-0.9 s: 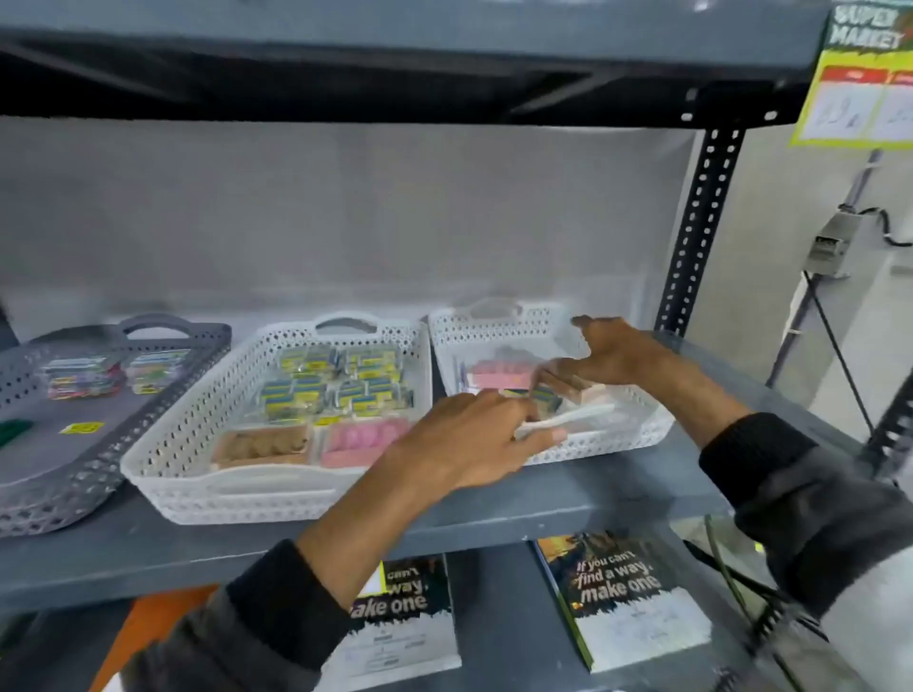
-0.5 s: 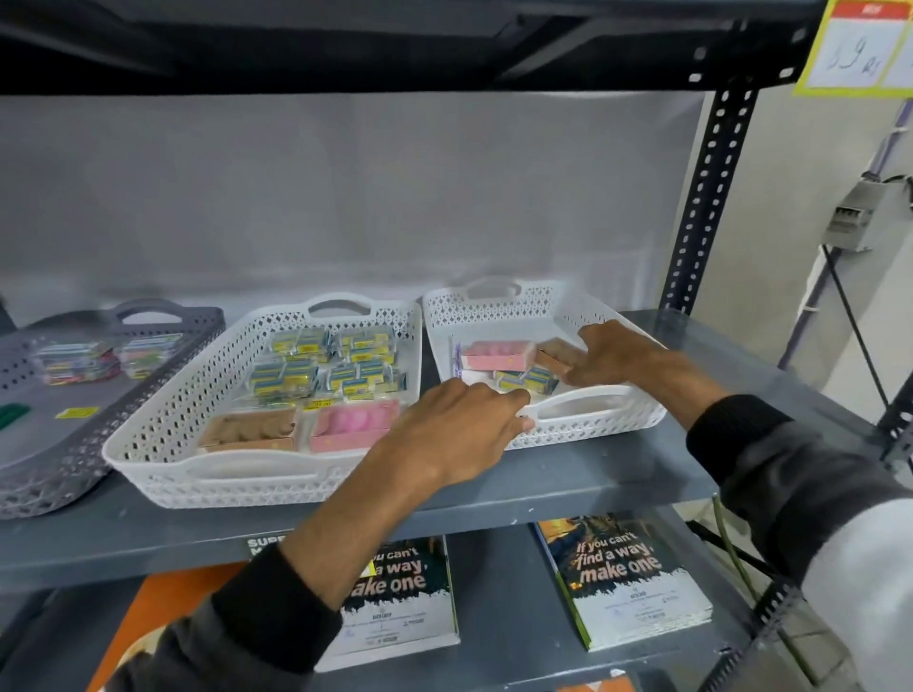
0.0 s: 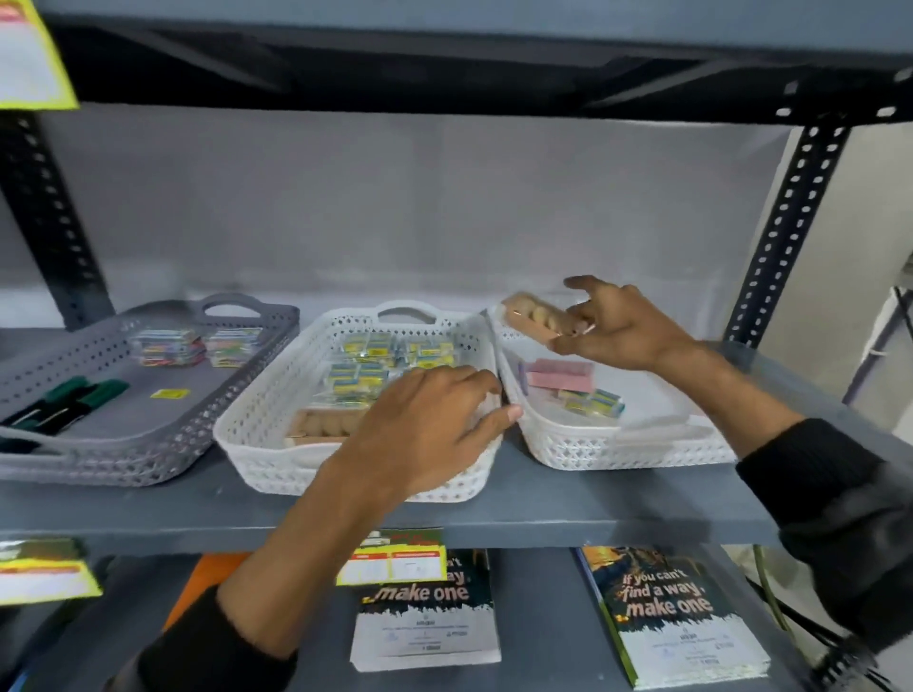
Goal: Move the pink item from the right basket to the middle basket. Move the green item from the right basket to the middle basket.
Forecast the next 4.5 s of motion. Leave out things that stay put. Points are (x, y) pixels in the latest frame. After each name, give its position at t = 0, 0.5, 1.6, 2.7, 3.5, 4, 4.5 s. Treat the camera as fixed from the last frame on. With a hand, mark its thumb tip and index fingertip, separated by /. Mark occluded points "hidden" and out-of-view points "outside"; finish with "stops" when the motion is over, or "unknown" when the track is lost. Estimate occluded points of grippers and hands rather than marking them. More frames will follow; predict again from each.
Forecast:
tan plastic pack: (539, 318) (329, 396) (321, 407) stops
pink plastic pack: (559, 374) (559, 374) (553, 373) (422, 407) stops
green and yellow small pack: (592, 404) (592, 404) (592, 404) hidden (580, 397) (468, 334) (422, 370)
left hand: (518, 408)/(498, 395) (306, 422)/(291, 467) (597, 429)/(582, 434) (402, 440)/(382, 462) (593, 453)/(575, 433) (403, 408)/(384, 444) (352, 413)/(336, 461)
right hand: (552, 348)/(567, 291) (350, 421)/(337, 343) (561, 386)/(574, 343) (429, 435)/(426, 392) (581, 417)/(604, 402) (476, 352)/(484, 330) (427, 376)/(431, 359)

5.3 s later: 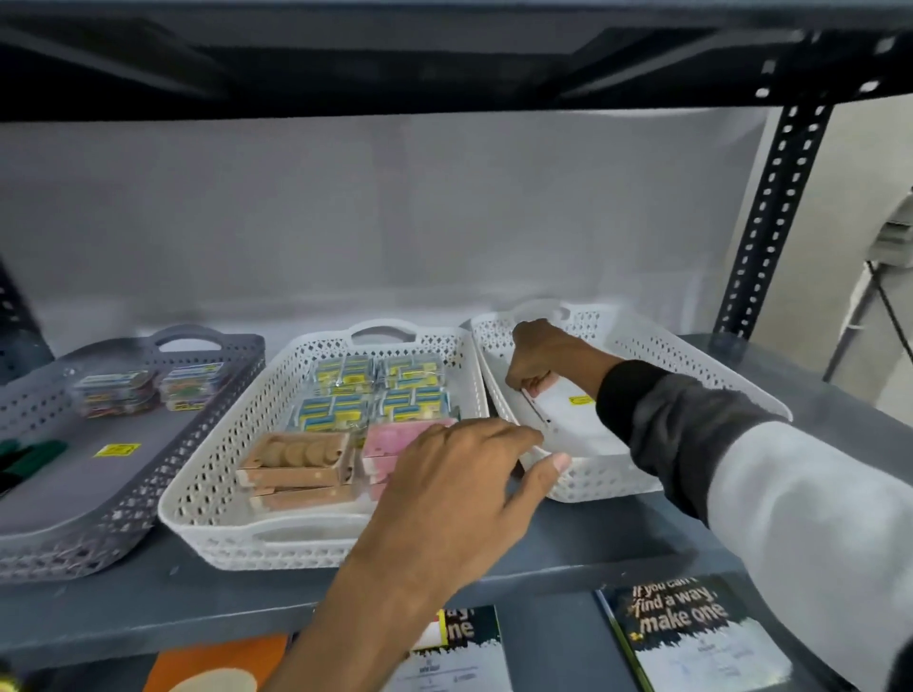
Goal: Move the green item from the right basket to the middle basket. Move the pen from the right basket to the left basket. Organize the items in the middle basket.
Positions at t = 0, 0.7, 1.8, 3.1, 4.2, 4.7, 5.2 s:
tan plastic pack: (295, 458) (295, 458) (295, 458) (309, 456) hidden (323, 460) (323, 460)
pink plastic pack: (399, 445) (399, 445) (399, 445) (399, 445) (422, 446) stops
white and purple pen: (535, 405) (146, 387) hidden hidden (133, 469) stops
left hand: (570, 450)/(547, 433) (94, 474)/(110, 500) (113, 459)/(116, 467) (271, 511)/(261, 459) (387, 479)/(389, 424) (379, 400)/(386, 373) (380, 404)/(388, 407)
right hand: (524, 382)/(524, 375) (214, 379)/(198, 371) (201, 399)/(209, 388) (331, 498)/(344, 465) (445, 481)/(438, 435) (423, 395)/(426, 370) (428, 409)/(422, 388)

